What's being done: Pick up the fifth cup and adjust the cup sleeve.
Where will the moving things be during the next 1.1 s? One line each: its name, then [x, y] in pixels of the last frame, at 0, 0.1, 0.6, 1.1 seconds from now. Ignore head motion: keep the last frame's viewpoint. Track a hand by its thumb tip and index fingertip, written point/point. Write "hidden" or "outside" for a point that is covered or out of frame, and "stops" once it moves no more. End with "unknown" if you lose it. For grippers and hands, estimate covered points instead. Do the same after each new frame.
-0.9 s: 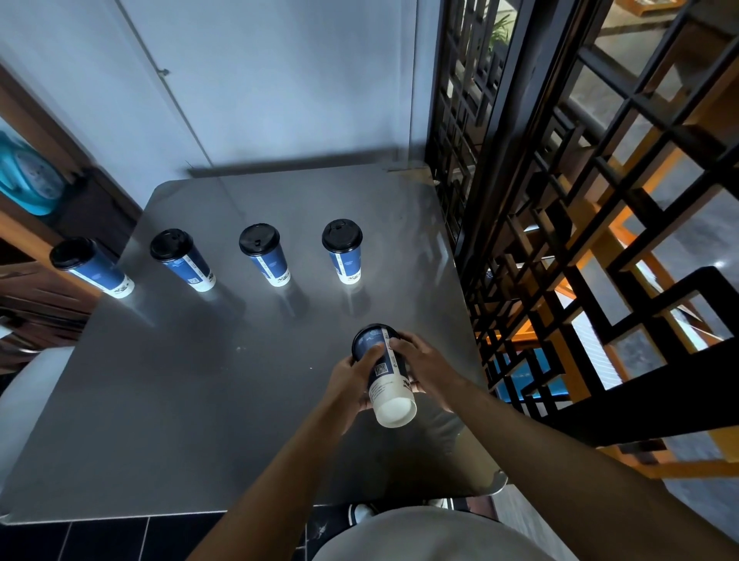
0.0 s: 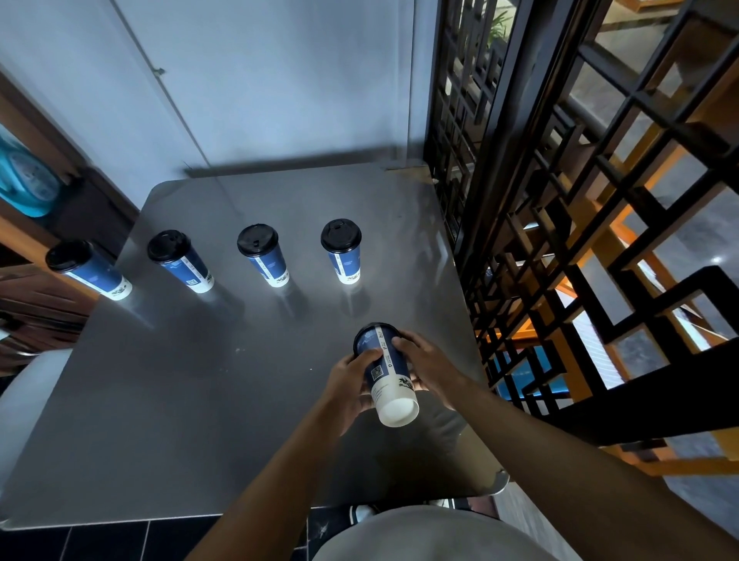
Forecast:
blue paper cup with black lid: [387, 374] [386, 375] [383, 342] [415, 281]
left hand: [381, 356]/[380, 359] [380, 360]/[379, 359] [386, 358]/[376, 324] [419, 306]/[404, 280]
right hand: [394, 340]/[391, 335] [393, 341]/[392, 334] [398, 349]/[399, 318] [418, 293]/[433, 263]

